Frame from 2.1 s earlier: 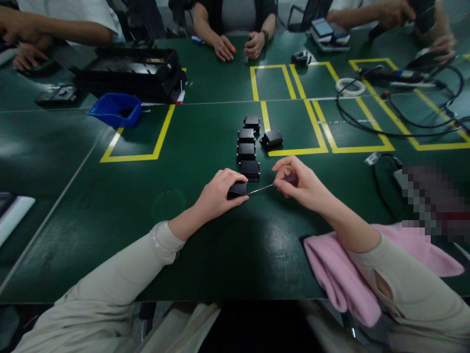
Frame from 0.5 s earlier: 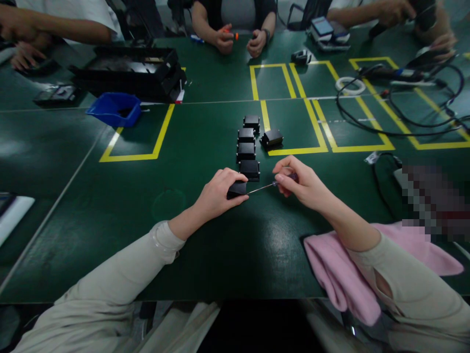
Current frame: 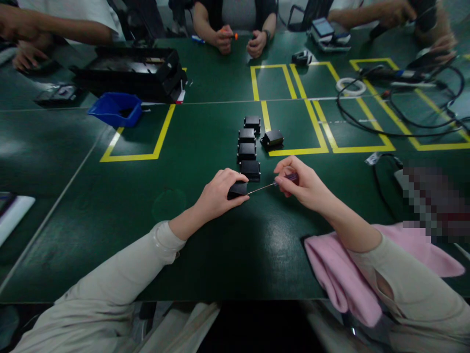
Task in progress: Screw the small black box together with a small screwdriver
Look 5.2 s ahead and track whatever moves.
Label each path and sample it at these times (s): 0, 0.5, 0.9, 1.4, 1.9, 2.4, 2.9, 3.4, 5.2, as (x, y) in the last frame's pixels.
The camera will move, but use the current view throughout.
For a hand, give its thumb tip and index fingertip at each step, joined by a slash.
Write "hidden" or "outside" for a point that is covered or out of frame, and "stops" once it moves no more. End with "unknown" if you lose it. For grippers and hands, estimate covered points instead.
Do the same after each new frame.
small purple-handled screwdriver: (275, 183) (275, 183) (276, 184) (280, 181) (273, 179) (260, 177) (257, 183) (265, 190) (283, 166)
left hand: (247, 196)/(246, 183) (247, 196)/(246, 183) (247, 196)/(247, 182) (253, 198)/(253, 185) (248, 199)/(251, 183) (248, 204)/(249, 189) (237, 197)/(241, 195) (240, 198)/(240, 197) (134, 187)/(131, 185)
right hand: (273, 180)/(277, 176) (273, 180)/(277, 175) (273, 177)/(278, 177) (276, 174)/(282, 177) (264, 178)/(268, 180) (255, 183)/(250, 178) (254, 186)/(250, 185) (265, 191)/(261, 194) (289, 154)/(292, 158)

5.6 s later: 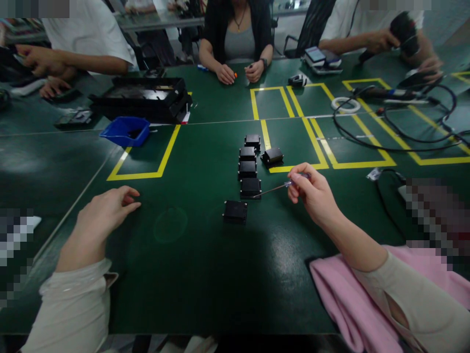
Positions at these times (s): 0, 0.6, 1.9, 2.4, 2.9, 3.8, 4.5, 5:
small black box: (235, 211) (235, 211) (249, 219) stops
small purple-handled screwdriver: (285, 185) (287, 191) (282, 203) (282, 203) (278, 207) (272, 193) (275, 196) (276, 200)
left hand: (140, 201)/(138, 196) (238, 220)/(239, 200) (255, 227)/(259, 210) stops
right hand: (289, 174)/(293, 178) (286, 180)/(295, 187) (279, 193)/(286, 203) (279, 191)/(287, 201) (271, 199)/(279, 208) (263, 182)/(273, 190) (272, 188)/(271, 187) (270, 192)/(274, 197)

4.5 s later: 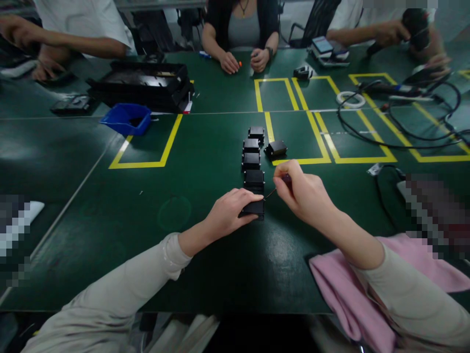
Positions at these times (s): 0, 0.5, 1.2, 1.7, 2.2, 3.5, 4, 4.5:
right hand: (276, 178)/(275, 178) (274, 182)/(278, 188) (282, 174)/(289, 182) (281, 175)/(286, 181) (278, 174)/(282, 180) (285, 178)/(286, 182) stops

